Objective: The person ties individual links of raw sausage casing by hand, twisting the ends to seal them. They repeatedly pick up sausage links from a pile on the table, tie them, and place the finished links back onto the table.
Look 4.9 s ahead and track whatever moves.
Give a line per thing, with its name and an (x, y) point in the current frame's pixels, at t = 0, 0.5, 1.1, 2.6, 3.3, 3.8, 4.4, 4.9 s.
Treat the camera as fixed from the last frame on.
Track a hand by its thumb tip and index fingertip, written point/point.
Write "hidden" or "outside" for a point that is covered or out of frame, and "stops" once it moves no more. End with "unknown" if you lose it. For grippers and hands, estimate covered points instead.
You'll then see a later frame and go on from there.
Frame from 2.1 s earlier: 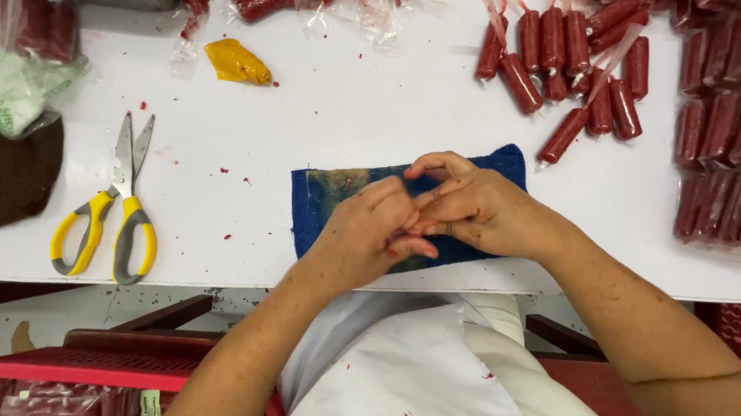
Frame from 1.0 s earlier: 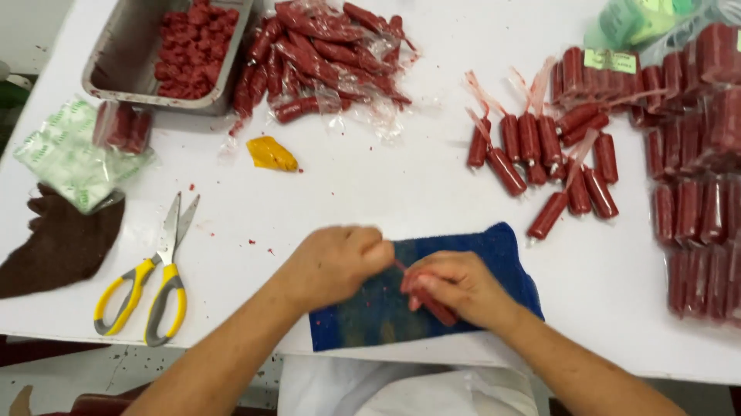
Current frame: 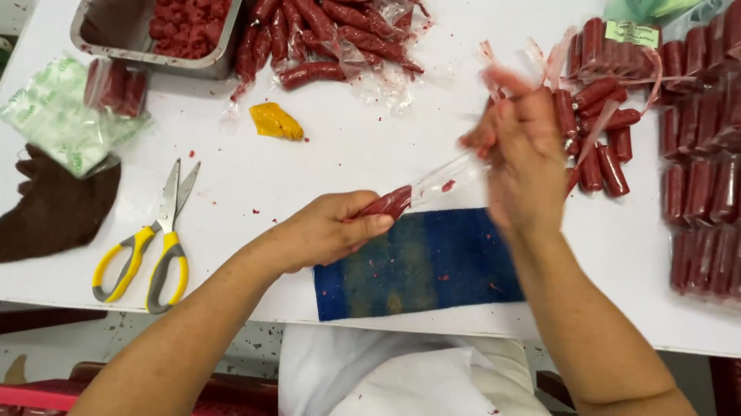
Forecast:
red sausage link in clear casing: (382, 208) (361, 242) (315, 247) (389, 249) (371, 232) (402, 277) (395, 245) (419, 246)
left hand: (391, 219)/(368, 232) (386, 252)/(368, 261) (324, 279)/(353, 222) (375, 317)/(387, 329) (402, 253)/(415, 269) (425, 309)/(399, 259) (416, 250)/(388, 254) (401, 258)/(408, 241)
right hand: (503, 105)/(491, 74) (401, 223)/(397, 240) (359, 213)/(351, 222) (375, 309)/(369, 306) (397, 234)/(396, 238) (424, 276)/(406, 288) (396, 255)/(405, 246) (410, 254)/(421, 256)

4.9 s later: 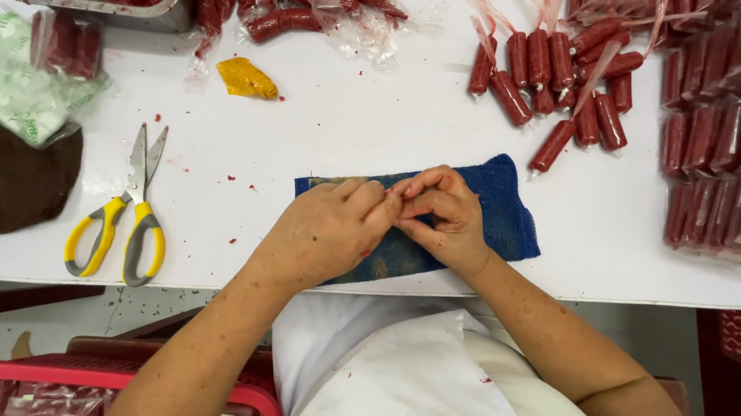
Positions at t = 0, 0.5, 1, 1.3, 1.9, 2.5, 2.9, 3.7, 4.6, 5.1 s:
red sausage link in clear casing: (403, 208) (420, 200) (407, 221) (446, 197) (558, 57) stops
red sausage link in clear casing: hidden hidden hidden hidden (408, 110) (365, 174) (399, 224) (382, 199) (414, 247) (426, 225)
left hand: (383, 221)/(391, 203) (397, 214)/(388, 197) (419, 196)/(434, 203) (386, 117)/(410, 116) (381, 17)/(401, 6) (364, 169)/(374, 153) (370, 288)/(372, 303) (413, 233)/(419, 249) (427, 295)/(413, 256) (434, 243)/(421, 201)
right hand: (393, 217)/(405, 218) (393, 203)/(407, 200) (419, 216)/(413, 232) (434, 155)/(418, 183) (402, 39)/(380, 24) (413, 178)/(418, 204) (385, 279)/(383, 283) (401, 219)/(401, 219) (409, 232)/(406, 227) (418, 242)/(429, 210)

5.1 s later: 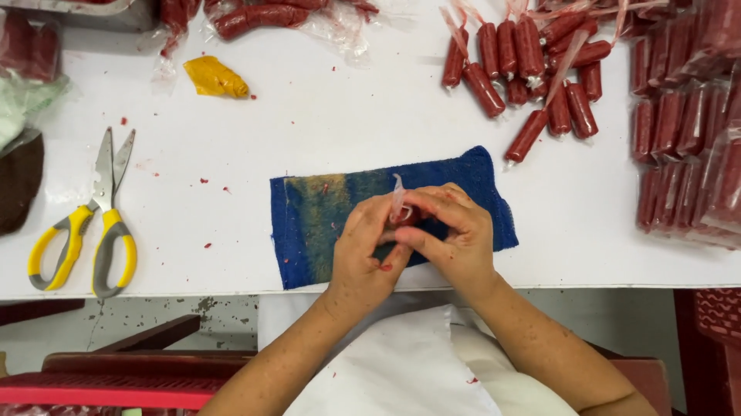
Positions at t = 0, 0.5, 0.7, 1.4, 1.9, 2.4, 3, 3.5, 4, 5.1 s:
red sausage link in clear casing: (403, 216) (421, 210) (441, 183) (509, 87) stops
red sausage link in clear casing: (259, 16) (259, 16) (259, 16) (299, 39) (368, 195) (320, 210) (273, 206) (230, 199) (122, 153) (385, 262)
left hand: (409, 233)/(394, 192) (428, 205)/(436, 201) (442, 217)/(465, 216) (301, 48)/(297, 43) (352, 215)/(358, 212) (335, 230)/(340, 220) (278, 223)/(295, 212) (242, 231)/(255, 166) (127, 150)/(142, 145) (351, 246)/(360, 248)
right hand: (393, 233)/(402, 201) (417, 205)/(422, 203) (402, 216)/(402, 204) (394, 172)/(381, 143) (463, 118)/outside (391, 174)/(363, 194) (304, 200)/(322, 190) (280, 150)/(284, 158) outside (393, 249)/(390, 260)

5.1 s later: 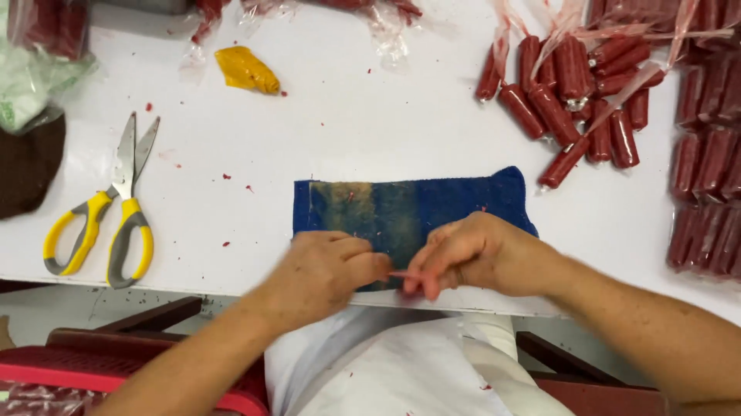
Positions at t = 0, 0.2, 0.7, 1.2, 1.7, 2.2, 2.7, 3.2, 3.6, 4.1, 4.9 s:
red sausage link in clear casing: (413, 285) (388, 236) (428, 243) (435, 242) (438, 255) (482, 219) (629, 110) stops
red sausage link in clear casing: hidden hidden hidden hidden outside outside (321, 46) (314, 191) (295, 211) (252, 228) (13, 127)
left hand: (379, 265)/(387, 266) (432, 244)/(440, 255) (430, 262)/(413, 225) (433, 218)/(445, 209) (433, 212)/(436, 196) (408, 126)/(425, 119) (339, 58)/(325, 56) (342, 198)/(343, 192) (330, 211)/(338, 204) (320, 240)/(306, 246) (106, 127)/(129, 129)
right hand: (426, 275)/(422, 287) (436, 225)/(436, 228) (426, 229)/(410, 237) (433, 221)/(464, 205) (435, 228)/(423, 217) (475, 183)/(465, 177) (458, 120)/(450, 78) (346, 193)/(345, 164) (335, 203)/(344, 193) (308, 179)/(327, 178) outside

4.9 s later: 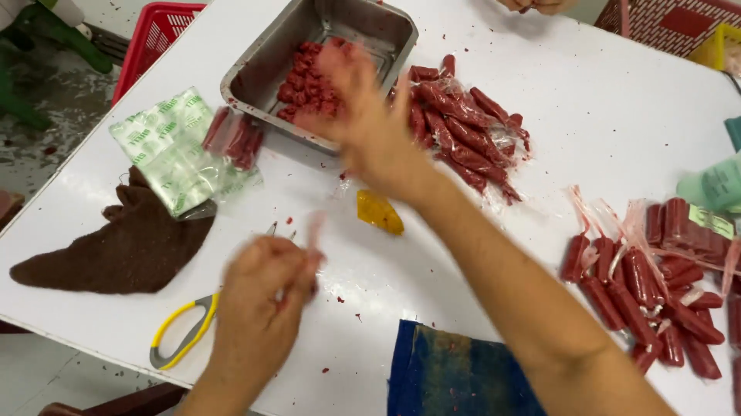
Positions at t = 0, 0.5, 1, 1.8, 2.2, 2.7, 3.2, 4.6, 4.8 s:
red sausage link in clear casing: (303, 283) (440, 367) outside outside outside (660, 384) (724, 311) hidden hidden
red sausage link in clear casing: hidden hidden hidden hidden hidden hidden (468, 155) (481, 393) (476, 393)
left hand: (312, 265)/(322, 266) (431, 342)/(438, 345) outside outside outside outside (473, 171)/(489, 156) (494, 410)/outside (487, 405)/outside
right hand: (310, 121)/(325, 74) (474, 340)/(468, 360) outside outside outside (515, 411)/(505, 385) (665, 326)/(700, 290) outside/(496, 372) (519, 400)/(493, 386)

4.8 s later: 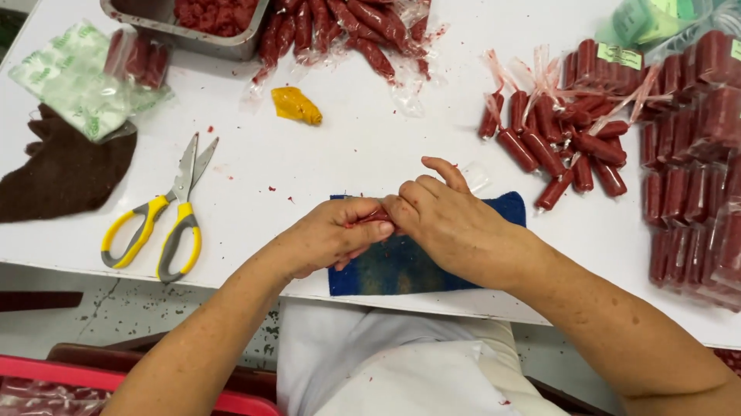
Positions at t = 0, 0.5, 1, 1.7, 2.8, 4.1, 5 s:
red sausage link in clear casing: (377, 218) (343, 227) (248, 262) (219, 39) (410, 269) (463, 242) (596, 87)
red sausage link in clear casing: (374, 57) (374, 57) (374, 57) (374, 57) (374, 57) (374, 57) (388, 84)
left hand: (388, 227)/(383, 239) (366, 237)/(364, 230) (309, 175)/(317, 156) (231, 59)/(251, 82) (429, 265)/(436, 277) (445, 243)/(445, 235) (417, 89)/(393, 73)
right hand: (412, 214)/(391, 209) (364, 192)/(367, 205) (299, 136)/(304, 136) (272, 100)/(261, 117) (445, 244)/(440, 244) (430, 252)/(450, 227) (493, 169)/(479, 159)

